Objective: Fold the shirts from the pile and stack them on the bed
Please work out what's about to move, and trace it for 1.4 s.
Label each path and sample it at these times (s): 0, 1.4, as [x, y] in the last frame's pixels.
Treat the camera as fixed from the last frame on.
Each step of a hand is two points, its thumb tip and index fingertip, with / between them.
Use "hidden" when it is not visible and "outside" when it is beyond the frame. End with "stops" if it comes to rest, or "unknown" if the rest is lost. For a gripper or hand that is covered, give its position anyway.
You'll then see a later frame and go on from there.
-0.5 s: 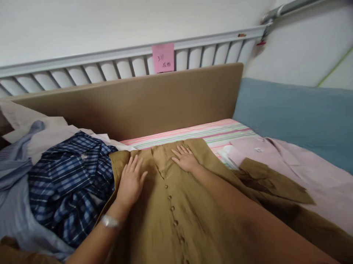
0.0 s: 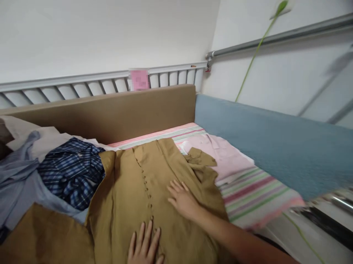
olive-brown buttoned shirt: [149, 204] [151, 217]
right hand: [168, 198]/[165, 186] outside

